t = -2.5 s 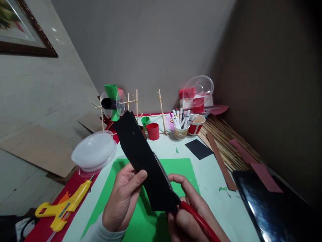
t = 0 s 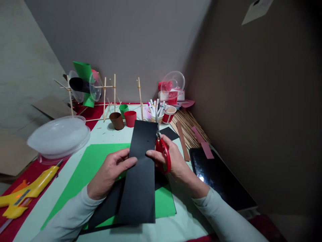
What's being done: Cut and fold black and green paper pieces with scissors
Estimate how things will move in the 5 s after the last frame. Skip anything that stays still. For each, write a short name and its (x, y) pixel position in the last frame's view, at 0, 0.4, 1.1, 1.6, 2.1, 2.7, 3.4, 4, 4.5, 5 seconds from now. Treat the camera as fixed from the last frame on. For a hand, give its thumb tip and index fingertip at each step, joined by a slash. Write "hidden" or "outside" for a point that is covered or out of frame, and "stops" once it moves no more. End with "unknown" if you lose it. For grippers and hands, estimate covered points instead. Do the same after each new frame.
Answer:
black paper strip: (140, 168) (123, 146) (133, 173) (130, 146) (130, 147) (137, 154) (138, 169) (145, 161) (145, 163) (143, 164)
red-handled scissors: (160, 145) (150, 155) (160, 149) stops
left hand: (138, 155)/(141, 151) (124, 145)/(114, 153) (128, 156)/(134, 152) (124, 158)/(127, 162) (121, 149)/(105, 128) (130, 155)/(124, 149) (127, 157)/(129, 166) (150, 168)/(143, 187) (149, 171)/(137, 184) (153, 177)/(143, 194)
right hand: (146, 150)/(157, 145) (153, 158)/(151, 151) (145, 163)/(137, 155) (142, 157)/(144, 166) (142, 158)/(139, 162) (145, 155)/(141, 154) (146, 155)/(144, 155) (156, 145)/(154, 146) (157, 145)/(154, 147) (155, 146)/(151, 149)

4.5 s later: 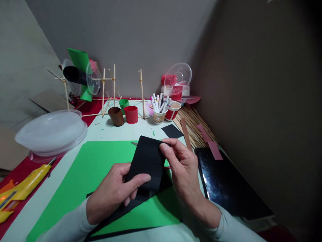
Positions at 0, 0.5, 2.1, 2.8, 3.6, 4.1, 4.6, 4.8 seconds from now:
black paper strip: (147, 165) (146, 166) (136, 160) (137, 161) (116, 149) (118, 156) (112, 154) (125, 155)
left hand: (153, 174)/(138, 189) (157, 181)/(145, 200) (148, 168)/(147, 170) (147, 168)/(141, 179) (135, 153)/(129, 161) (128, 152)/(121, 157) (129, 153)/(126, 148) (125, 154)/(128, 153)
right hand: (162, 144)/(158, 146) (159, 146)/(155, 149) (142, 161)/(144, 146) (143, 162)/(145, 142) (142, 165)/(145, 158) (138, 172)/(144, 190) (141, 164)/(139, 169) (148, 154)/(145, 156)

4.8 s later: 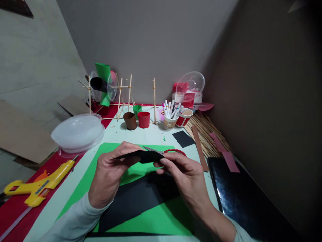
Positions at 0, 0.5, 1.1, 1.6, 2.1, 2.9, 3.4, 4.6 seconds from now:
black paper strip: (141, 157) (137, 153) (154, 177) (160, 169) (158, 168) (141, 154) (127, 153) (110, 145)
red-handled scissors: (167, 153) (167, 153) (167, 153) (167, 153) (167, 153) (167, 153) (164, 156) (157, 173)
left hand: (141, 156)/(144, 155) (139, 146)/(136, 148) (154, 163)/(153, 152) (170, 192)/(168, 195) (166, 182)/(157, 204) (155, 161)/(153, 166) (141, 148)/(134, 142) (124, 141)/(114, 144)
right hand: (161, 158)/(158, 159) (152, 171)/(153, 168) (164, 159)/(168, 169) (168, 153)/(170, 162) (169, 153)/(171, 162) (155, 165)/(165, 182) (171, 156)/(171, 155) (148, 205)/(151, 179)

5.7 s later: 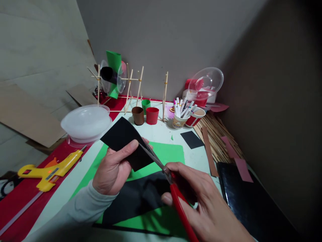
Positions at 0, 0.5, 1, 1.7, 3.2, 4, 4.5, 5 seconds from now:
black paper strip: (127, 143) (129, 144) (130, 145) (137, 150) (139, 157) (153, 171) (152, 174) (155, 195)
red-handled scissors: (170, 177) (169, 177) (168, 174) (169, 176) (170, 176) (173, 177) (173, 176) (187, 163)
left hand: (140, 139)/(142, 138) (141, 139)/(140, 138) (143, 139)/(143, 138) (150, 144)/(150, 143) (150, 148)/(153, 143) (164, 165)/(165, 156) (164, 166)/(165, 159) (170, 198)/(173, 184)
right hand: (161, 192)/(164, 182) (164, 184)/(163, 180) (163, 182)/(163, 182) (163, 180)/(162, 179) (159, 178)/(165, 178) (168, 176)/(165, 173) (168, 175)/(165, 177) (169, 175)/(175, 160)

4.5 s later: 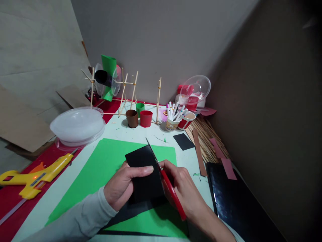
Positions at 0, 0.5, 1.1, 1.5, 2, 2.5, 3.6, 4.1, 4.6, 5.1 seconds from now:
black paper strip: (144, 175) (147, 195) (140, 183) (129, 174) (131, 175) (134, 177) (134, 175) (134, 176) (134, 178) (136, 181)
red-handled scissors: (165, 176) (177, 163) (177, 163) (187, 179) (181, 185) (180, 186) (179, 183) (179, 182) (176, 181) (175, 181)
left hand: (156, 167)/(158, 160) (161, 197)/(164, 184) (154, 166)/(152, 169) (141, 155)/(141, 157) (144, 157)/(147, 151) (146, 160)/(148, 153) (146, 158)/(146, 154) (145, 161)/(138, 160) (146, 160)/(146, 160) (149, 163)/(146, 164)
right hand: (160, 176)/(157, 178) (160, 175)/(166, 161) (159, 168)/(166, 157) (171, 186)/(174, 176) (165, 196)/(170, 181) (165, 202)/(169, 182) (167, 189)/(169, 182) (167, 184)/(178, 197) (161, 186)/(169, 184) (158, 190)/(169, 184)

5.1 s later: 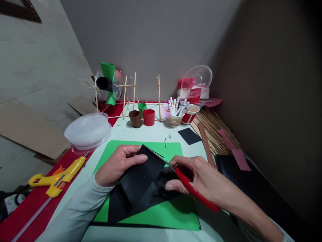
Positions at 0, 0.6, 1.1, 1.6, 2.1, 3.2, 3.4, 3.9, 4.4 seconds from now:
black paper strip: (141, 176) (144, 179) (143, 178) (154, 156) (163, 176) (151, 157) (142, 148) (143, 157) (126, 147)
red-handled scissors: (180, 174) (179, 177) (184, 166) (183, 155) (178, 160) (195, 145) (181, 158) (177, 166) (172, 176)
left hand: (152, 159)/(150, 160) (155, 162)/(152, 164) (155, 161)/(149, 166) (143, 157)/(162, 157) (156, 160)/(158, 149) (162, 165)/(158, 176) (154, 154)/(153, 161) (158, 159)/(152, 140) (139, 148)/(135, 134)
right hand: (163, 184)/(175, 178) (160, 183)/(176, 180) (166, 169)/(184, 173) (173, 148)/(170, 154) (170, 172)/(170, 157) (181, 146)/(184, 141) (163, 168)/(172, 152) (159, 174)/(168, 158) (156, 189)/(164, 175)

